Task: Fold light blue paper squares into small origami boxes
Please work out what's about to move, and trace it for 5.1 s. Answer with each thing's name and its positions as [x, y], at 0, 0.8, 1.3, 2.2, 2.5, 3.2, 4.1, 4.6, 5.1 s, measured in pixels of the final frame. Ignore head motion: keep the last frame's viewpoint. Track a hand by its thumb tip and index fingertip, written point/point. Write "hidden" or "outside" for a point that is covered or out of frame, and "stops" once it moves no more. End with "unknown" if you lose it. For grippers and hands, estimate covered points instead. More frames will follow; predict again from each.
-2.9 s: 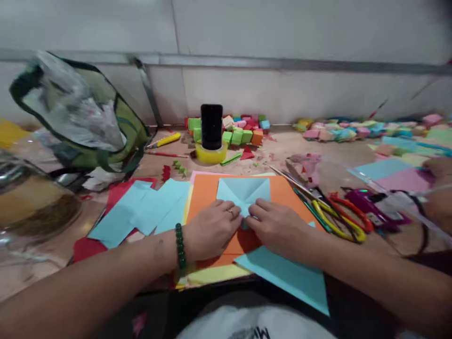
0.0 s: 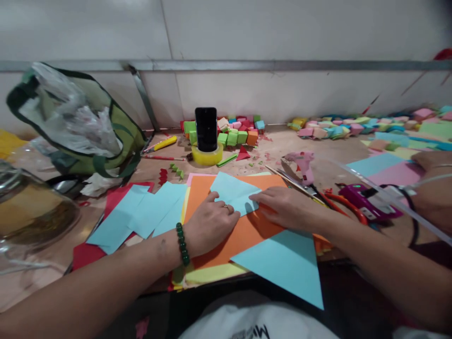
light blue origami paper: [235, 195] [233, 194] [236, 208] [229, 204] stops
left hand: [234, 216]/[233, 219] [216, 208]/[215, 212] [221, 239]/[223, 238] [211, 247]/[214, 251] [213, 245]/[215, 249] [215, 245]/[222, 246] [216, 244]/[220, 248] stops
right hand: [266, 209]/[251, 201] [252, 223]/[246, 209] [261, 222]/[248, 227] [240, 210]/[246, 210] [241, 211]/[246, 212] [241, 211]/[247, 212] [238, 209]/[244, 209] [238, 213]/[242, 207] [261, 203]/[255, 199]

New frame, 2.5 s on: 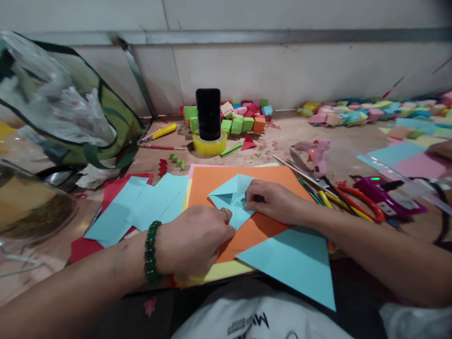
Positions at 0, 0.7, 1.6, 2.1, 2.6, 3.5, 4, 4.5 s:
light blue origami paper: [234, 198] [235, 197] [235, 198] [235, 197] [238, 197] [239, 196] [244, 196] [245, 195]
left hand: [217, 243]/[220, 246] [219, 243]/[227, 242] [221, 241]/[225, 245] [224, 240]/[226, 245] [224, 240]/[225, 245] [238, 241]/[237, 239] [239, 228]/[233, 220] [218, 210]/[221, 213]
right hand: [247, 205]/[252, 206] [247, 205]/[253, 206] [244, 203]/[250, 203] [244, 207]/[247, 201] [268, 197]/[262, 192] [276, 193]/[268, 186] [277, 190]/[253, 174] [280, 188]/[250, 180]

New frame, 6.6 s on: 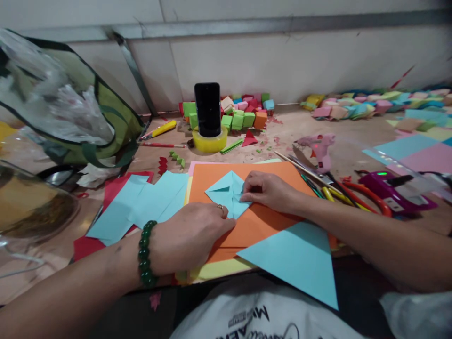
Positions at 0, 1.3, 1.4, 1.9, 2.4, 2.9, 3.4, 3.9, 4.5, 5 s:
left hand: [213, 236]/[226, 236] [221, 236]/[240, 226] [220, 235]/[240, 227] [219, 238]/[236, 231] [218, 238]/[237, 230] [237, 232]/[237, 227] [241, 221]/[240, 216] [237, 233]/[242, 225] [237, 239]/[238, 231] [223, 235]/[227, 243]
right hand: [241, 197]/[248, 197] [245, 203]/[246, 188] [247, 201]/[247, 187] [255, 194]/[254, 185] [264, 197]/[250, 199] [283, 198]/[262, 198] [277, 200]/[259, 202] [266, 214]/[256, 212] [265, 211]/[256, 213] [256, 204]/[274, 200]

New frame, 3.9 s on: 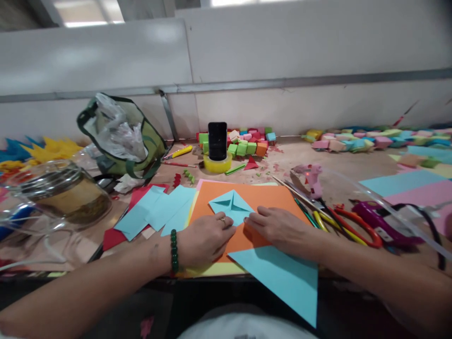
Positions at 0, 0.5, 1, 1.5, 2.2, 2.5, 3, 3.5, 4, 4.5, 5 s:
light blue origami paper: [232, 206] [232, 207] [230, 208] [231, 210] [231, 213] [230, 204] [225, 197] [234, 180] [232, 184] [231, 187] [231, 188]
left hand: [229, 241]/[235, 236] [229, 246]/[230, 240] [217, 240]/[220, 248] unknown
right hand: [259, 230]/[250, 227] [255, 225]/[249, 227] [249, 218]/[264, 217] [259, 211]/[275, 211] [239, 208]/[238, 187] [237, 200]/[236, 199] [240, 203]/[230, 187] [241, 188]/[239, 192] [239, 186]/[246, 172] [237, 191]/[238, 183] [237, 190]/[238, 196]

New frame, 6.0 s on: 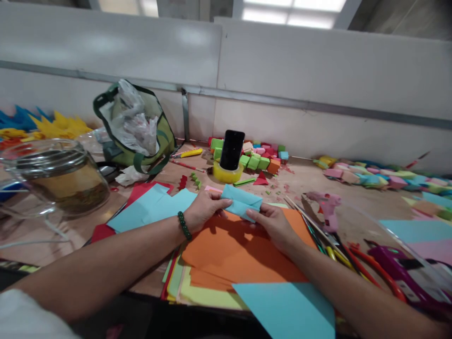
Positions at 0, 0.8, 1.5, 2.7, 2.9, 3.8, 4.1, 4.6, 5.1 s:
light blue origami paper: [242, 202] [242, 200] [242, 202] [240, 203] [239, 204] [247, 215] [246, 213] [246, 215] [245, 220]
left hand: [236, 202]/[231, 206] [237, 200]/[232, 203] [238, 202]/[233, 205] [232, 195]/[229, 196] [231, 198]/[227, 196] [244, 213]/[235, 208] [242, 212]/[235, 209] [245, 215]/[243, 211] [244, 215]/[239, 216]
right hand: [246, 212]/[244, 210] [248, 209]/[245, 212] [247, 211]/[248, 210] [255, 218]/[245, 212] [253, 221]/[243, 219] [239, 227]/[240, 225] [241, 224]/[241, 224] [241, 226]/[242, 227] [241, 230]/[240, 229]

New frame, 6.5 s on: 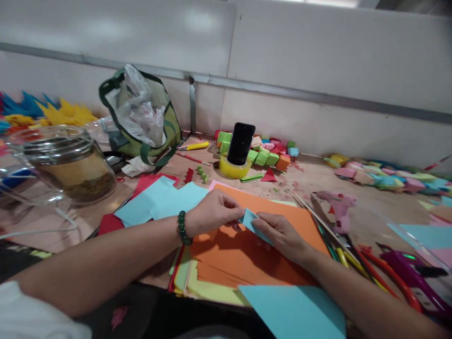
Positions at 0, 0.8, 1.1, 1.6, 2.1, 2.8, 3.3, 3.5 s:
light blue origami paper: [254, 224] [254, 231] [256, 232] stops
left hand: [245, 215]/[243, 223] [242, 219]/[244, 226] [244, 219]/[242, 226] [257, 214]/[236, 229] [244, 224]/[233, 237] [246, 222]/[237, 239] [250, 230]/[237, 242] [249, 220]/[244, 236]
right hand: [253, 220]/[258, 237] [250, 228]/[249, 239] [248, 231]/[254, 242] [248, 231]/[249, 243] [246, 230]/[248, 241] [247, 233]/[250, 245] [247, 235]/[248, 243] [249, 232]/[252, 242]

